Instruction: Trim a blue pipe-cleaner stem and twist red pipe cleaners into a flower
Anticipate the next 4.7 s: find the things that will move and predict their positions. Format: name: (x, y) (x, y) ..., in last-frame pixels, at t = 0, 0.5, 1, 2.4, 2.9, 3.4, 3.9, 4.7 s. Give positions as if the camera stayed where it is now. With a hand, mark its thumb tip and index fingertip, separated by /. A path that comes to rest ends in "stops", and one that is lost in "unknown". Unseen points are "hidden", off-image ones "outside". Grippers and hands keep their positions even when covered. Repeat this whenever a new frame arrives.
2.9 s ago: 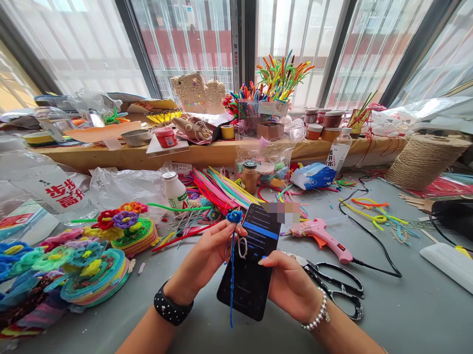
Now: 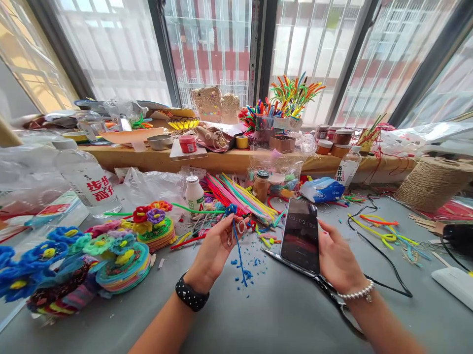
black smartphone: (301, 236) (400, 249) hidden (384, 256) stops
blue pipe-cleaner flower with stem: (236, 238) (237, 238) (239, 236) (252, 245) (258, 239) (250, 240) (251, 246) (245, 239)
small silver scissors: (238, 228) (236, 230) (236, 230) (265, 244) (271, 240) (260, 254) (255, 271) (254, 267)
left hand: (235, 218)/(238, 219) (235, 219)/(238, 219) (236, 218)/(239, 215) (249, 225)/(250, 225) (253, 227)/(256, 228) (248, 223)/(247, 225) (253, 227)/(253, 231) (245, 222)/(242, 224)
right hand: (317, 221)/(297, 214) (400, 225)/(390, 232) unknown

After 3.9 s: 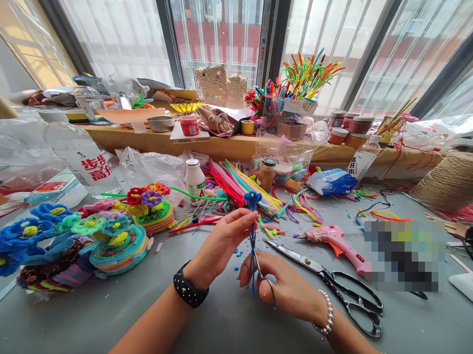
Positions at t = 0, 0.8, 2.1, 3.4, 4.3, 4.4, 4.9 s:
blue pipe-cleaner flower with stem: (253, 236) (246, 228) (243, 227) (261, 227) (262, 232) (262, 232) (264, 237)
small silver scissors: (256, 264) (255, 258) (250, 265) (275, 229) (269, 245) stops
left hand: (255, 216)/(255, 220) (247, 209)/(243, 212) (245, 209)/(243, 213) (266, 224)/(260, 235) (266, 228)/(262, 240) (266, 228)/(263, 240) (268, 231)/(265, 244)
right hand: (263, 288)/(242, 293) (245, 272)/(256, 297) (251, 289)/(253, 305) (287, 240)/(258, 257) (266, 254)/(267, 277) (272, 257)/(265, 275) (262, 254)/(268, 273)

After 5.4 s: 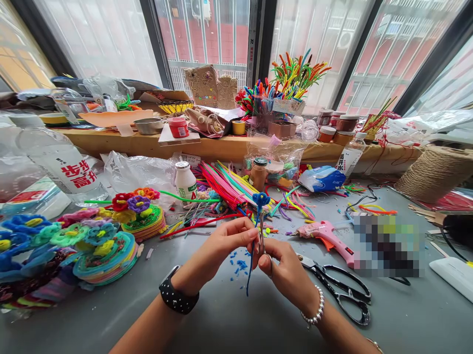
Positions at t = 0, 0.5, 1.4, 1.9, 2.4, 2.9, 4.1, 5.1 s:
blue pipe-cleaner flower with stem: (255, 237) (255, 238) (256, 238) (256, 241) (254, 240) (256, 242) (257, 244) (256, 246)
right hand: (261, 258)/(256, 270) (252, 251)/(263, 274) (254, 252)/(261, 276) (262, 260)/(256, 274) (252, 252)/(264, 275) (259, 258)/(260, 274) (261, 266)/(263, 274) (263, 268)/(270, 277)

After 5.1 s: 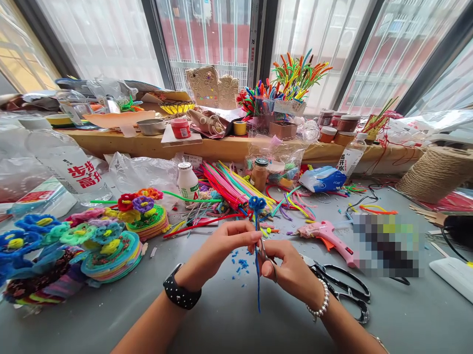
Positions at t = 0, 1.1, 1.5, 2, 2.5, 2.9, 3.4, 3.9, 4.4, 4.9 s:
blue pipe-cleaner flower with stem: (257, 246) (254, 246) (250, 244) (251, 242) (248, 241) (249, 241) (252, 232) (250, 226) (241, 220) (236, 219)
small silver scissors: (263, 251) (264, 248) (263, 248) (264, 245) (269, 236) (269, 234) (273, 229) (266, 239) (248, 263) (246, 261)
left hand: (261, 235)/(253, 249) (258, 233)/(257, 249) (258, 232)/(252, 248) (257, 230)/(251, 245) (257, 229)/(251, 246) (257, 229)/(251, 246) (257, 225)/(257, 234) (254, 222)/(253, 225) (242, 213)/(245, 214) (238, 211)/(238, 211)
right hand: (264, 267)/(271, 276) (265, 264)/(265, 279) (257, 262)/(267, 277) (264, 262)/(266, 276) (255, 252)/(275, 249) (261, 242)/(276, 247) (259, 242)/(269, 258) (253, 250)/(255, 262) (264, 294)/(241, 300) (252, 284)/(253, 302)

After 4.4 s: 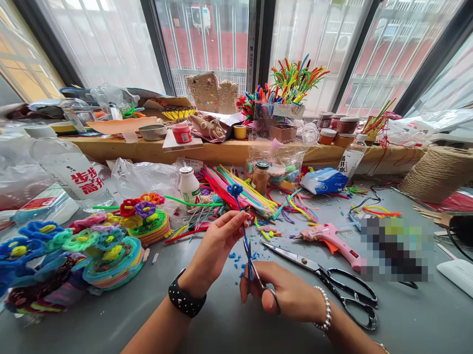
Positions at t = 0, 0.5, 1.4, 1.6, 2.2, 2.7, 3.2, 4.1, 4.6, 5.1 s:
small silver scissors: (252, 267) (250, 266) (249, 265) (251, 265) (251, 267) (252, 263) (256, 254) (256, 253) (249, 272) (247, 273)
left hand: (244, 216)/(248, 217) (240, 214)/(240, 214) (240, 214)/(240, 214) (237, 212)/(237, 211) (246, 218)/(248, 219) (241, 216)/(243, 214) stops
right hand: (269, 300)/(246, 306) (256, 290)/(257, 308) (242, 284)/(261, 299) (242, 279)/(263, 296) (257, 288)/(253, 303) (248, 283)/(261, 299) (257, 276)/(260, 293) (250, 271)/(264, 289) (240, 308)/(261, 303) (245, 310)/(258, 308)

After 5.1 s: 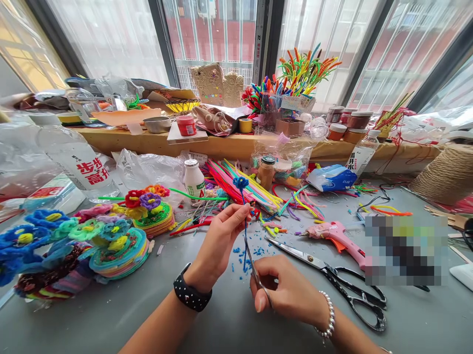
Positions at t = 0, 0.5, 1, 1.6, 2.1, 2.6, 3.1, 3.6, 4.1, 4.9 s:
blue pipe-cleaner flower with stem: (245, 218) (244, 219) (246, 220) (248, 221) (248, 220) (247, 219) (246, 218) (246, 218) (255, 224) (246, 222)
small silver scissors: (253, 267) (253, 262) (251, 263) (253, 263) (255, 262) (254, 263) (255, 261) (260, 264) (273, 244) (272, 245)
left hand: (249, 209)/(251, 212) (248, 208)/(250, 210) (251, 210)/(252, 217) (252, 211)/(252, 218) (250, 211)/(251, 218) (249, 210)/(250, 214) (248, 209)/(248, 208) (247, 209)/(248, 206) (259, 216)/(259, 220) (242, 204)/(245, 203)
right hand: (252, 306)/(263, 303) (251, 295)/(266, 296) (256, 298)/(261, 301) (258, 301)/(260, 303) (267, 298)/(257, 308) (254, 297)/(265, 300) (252, 288)/(265, 293) (249, 279)/(268, 289) (254, 255)/(260, 266) (254, 256)/(257, 270)

